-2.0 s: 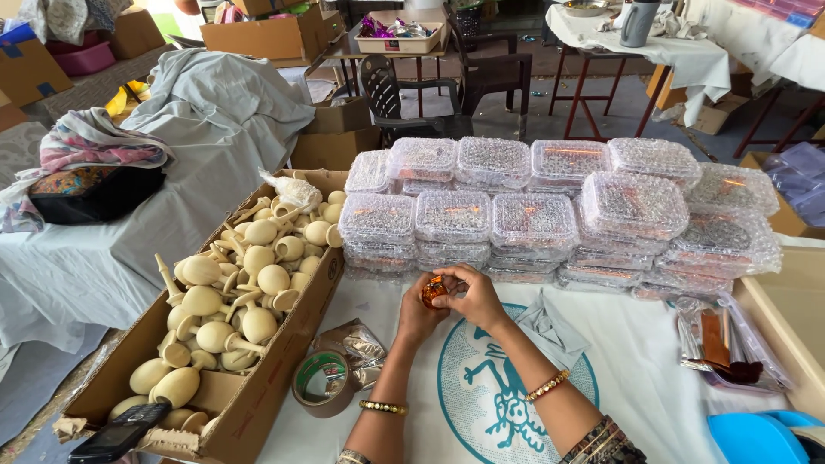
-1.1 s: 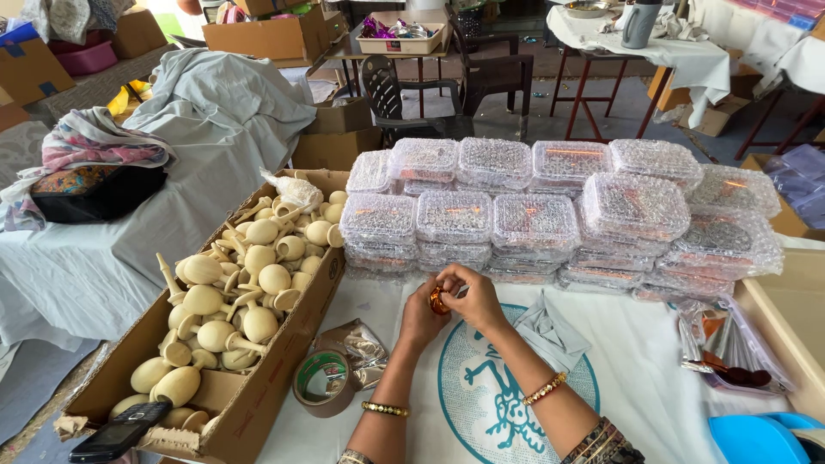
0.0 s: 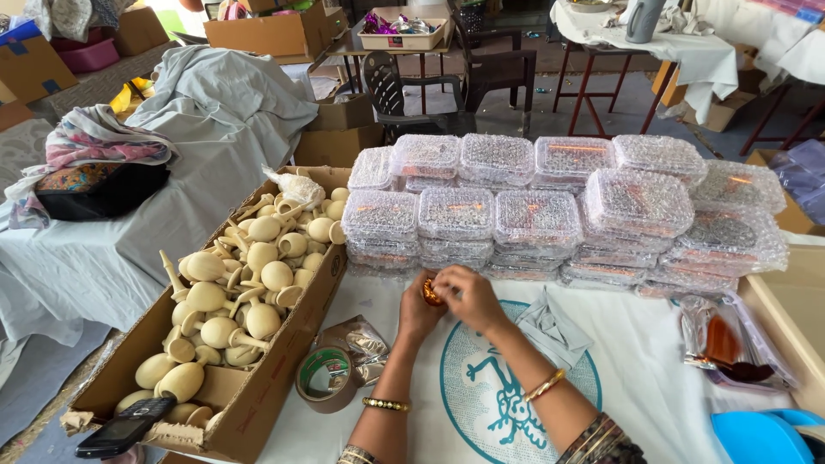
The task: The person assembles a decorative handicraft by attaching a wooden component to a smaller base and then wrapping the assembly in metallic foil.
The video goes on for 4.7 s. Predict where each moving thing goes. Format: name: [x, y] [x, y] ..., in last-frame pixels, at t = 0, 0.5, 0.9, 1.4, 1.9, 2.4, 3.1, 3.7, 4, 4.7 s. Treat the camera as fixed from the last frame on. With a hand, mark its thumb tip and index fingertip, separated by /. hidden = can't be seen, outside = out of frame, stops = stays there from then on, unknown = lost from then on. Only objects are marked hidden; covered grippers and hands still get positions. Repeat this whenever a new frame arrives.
wooden spire-shaped stopper: hidden [458, 275] [430, 269] [419, 271] [419, 274] [421, 268] [418, 266] [408, 264] stops
left hand: [451, 299]/[439, 281] [445, 294]/[429, 277] [448, 295]/[430, 280] [448, 294]/[430, 275] [447, 304]/[429, 276] [427, 301]/[425, 269] [427, 299]/[419, 273] [418, 297]/[417, 267] [417, 296]/[417, 266] [419, 302]/[425, 270]
right hand: [439, 284]/[438, 280] [459, 277]/[456, 271] [428, 260]/[434, 250] [415, 267]/[418, 254] [415, 274]/[417, 263] [418, 275]/[413, 256] [444, 312]/[438, 287] [440, 308]/[438, 290] [447, 296]/[443, 287] [445, 283]/[437, 292]

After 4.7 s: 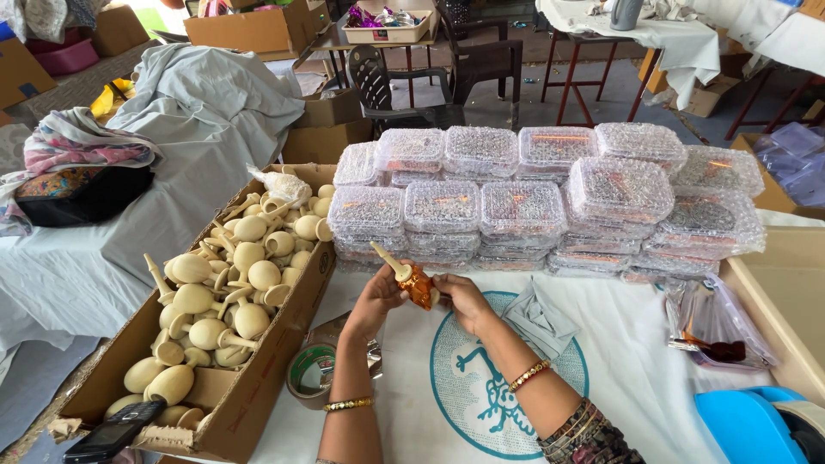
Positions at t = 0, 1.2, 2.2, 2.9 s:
copper foil-wrapped base: [419, 287] [400, 285] [374, 281] [371, 288]
wooden spire-shaped stopper: [393, 263] [395, 260] [367, 255] [358, 258]
left hand: [409, 297]/[414, 264] [401, 294]/[396, 263] [382, 281]/[356, 250] [365, 266]/[354, 264]
right hand: [435, 277]/[427, 287] [435, 286]/[435, 272] [429, 289]/[429, 271] [427, 291]/[425, 279]

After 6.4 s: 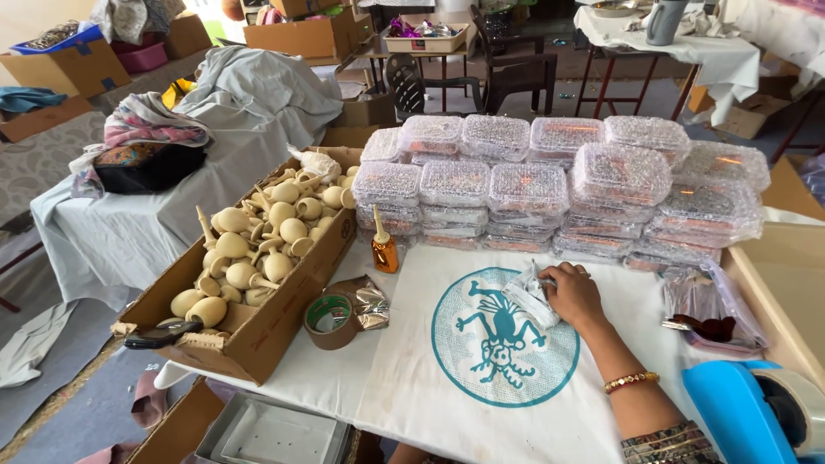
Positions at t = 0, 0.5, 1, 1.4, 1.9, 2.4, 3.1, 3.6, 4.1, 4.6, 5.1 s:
small grey cloth: [532, 294] [527, 290] [536, 290] [533, 290] [547, 292] [547, 292] [547, 292] [538, 299] [540, 269] hidden hidden
round wooden goblet-shaped pot: hidden hidden hidden hidden hidden hidden [325, 195] [494, 283] [503, 284] [502, 288] [498, 291]
right hand: [546, 285]/[543, 277] [540, 282]/[537, 275] [546, 281]/[542, 275] [545, 282]/[540, 273] [467, 290]/[464, 281] [483, 300]/[479, 285] [482, 302]/[479, 286] [535, 298]/[531, 281] [515, 300]/[513, 272] [516, 305]/[513, 277] [512, 307]/[512, 283]

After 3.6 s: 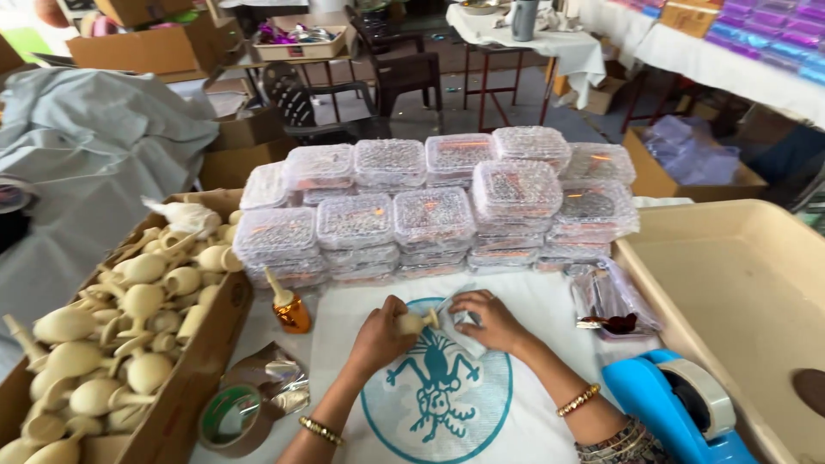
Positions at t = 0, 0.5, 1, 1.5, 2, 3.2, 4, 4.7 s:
small grey cloth: [462, 325] [456, 301] hidden hidden hidden [461, 296] [453, 310] [455, 318]
round wooden goblet-shaped pot: [414, 324] [423, 327] [424, 326] [421, 328] [414, 329] [418, 304] [436, 323] [446, 329]
left hand: [415, 339]/[405, 310] [431, 344]/[415, 305] [405, 334]/[396, 291] [154, 303]/[157, 311] [157, 288]/[154, 290] [431, 314]/[413, 295] [443, 325]/[434, 309] [451, 335]/[437, 314]
right hand: [457, 328]/[451, 311] [438, 339]/[430, 310] [441, 341]/[432, 312] [437, 342]/[433, 316] [436, 343]/[433, 319] [460, 312]/[453, 293] [459, 316]/[448, 308] [472, 303]/[444, 310]

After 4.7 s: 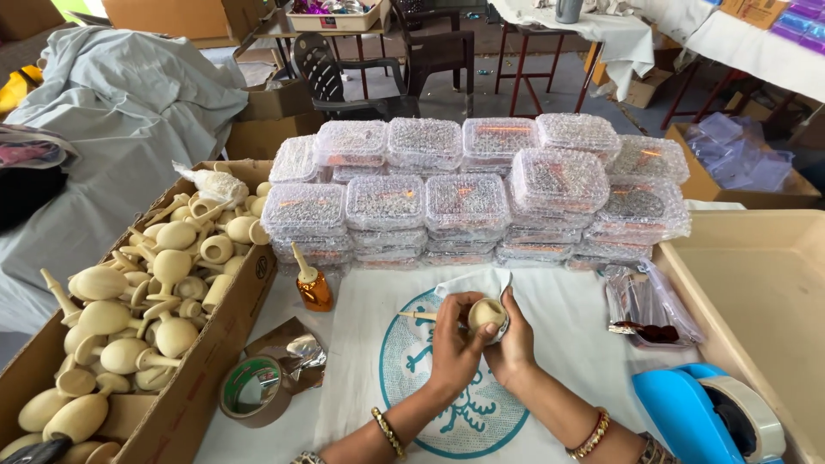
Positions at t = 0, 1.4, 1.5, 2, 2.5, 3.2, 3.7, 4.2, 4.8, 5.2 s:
small grey cloth: [494, 305] [501, 282] [506, 284] [515, 276] [517, 277] [509, 279] [506, 283] [503, 281] [500, 280] [503, 294]
round wooden goblet-shaped pot: [486, 316] [507, 283] [512, 284] [518, 277] [519, 278] [512, 280] [509, 284] [505, 283] [497, 304] [482, 293]
left hand: [493, 322]/[480, 300] [505, 349]/[514, 347] [516, 366]/[528, 364] [535, 377]/[550, 374] [534, 387]/[547, 385] [531, 376]/[547, 373] [538, 392]/[553, 388] [511, 361]/[519, 353] [497, 317]/[492, 284] [473, 302]/[478, 272]
right hand: [514, 291]/[482, 295] [537, 272]/[500, 275] [541, 272]/[503, 273] [550, 265]/[520, 262] [550, 267]/[518, 265] [543, 269]/[510, 268] [540, 271]/[509, 270] [534, 272]/[505, 270] [522, 277]/[491, 284] [502, 291]/[482, 279]

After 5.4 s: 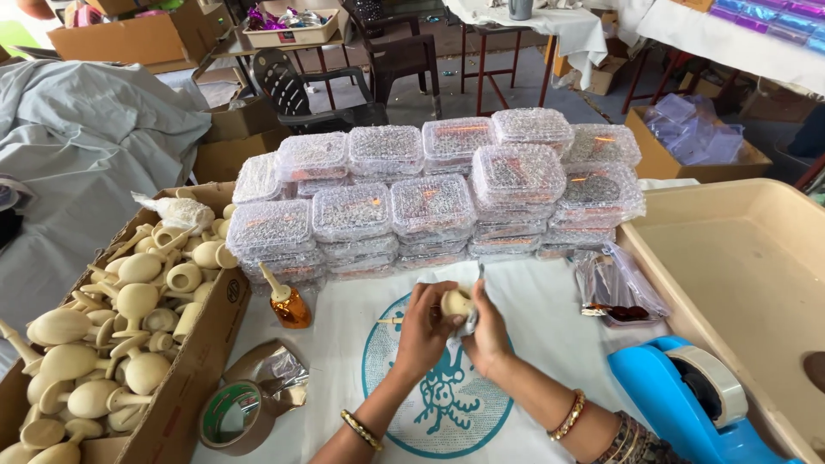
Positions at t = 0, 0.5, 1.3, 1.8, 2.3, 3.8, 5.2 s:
small grey cloth: [469, 311] [464, 309] [469, 302] [475, 300] [469, 309] [475, 301] [455, 289]
right hand: [480, 283]/[455, 284] [478, 283]/[447, 287] [484, 281]/[448, 289] [487, 283]/[456, 289] [480, 288]/[455, 287] [489, 279]/[452, 286] [460, 294]/[456, 286]

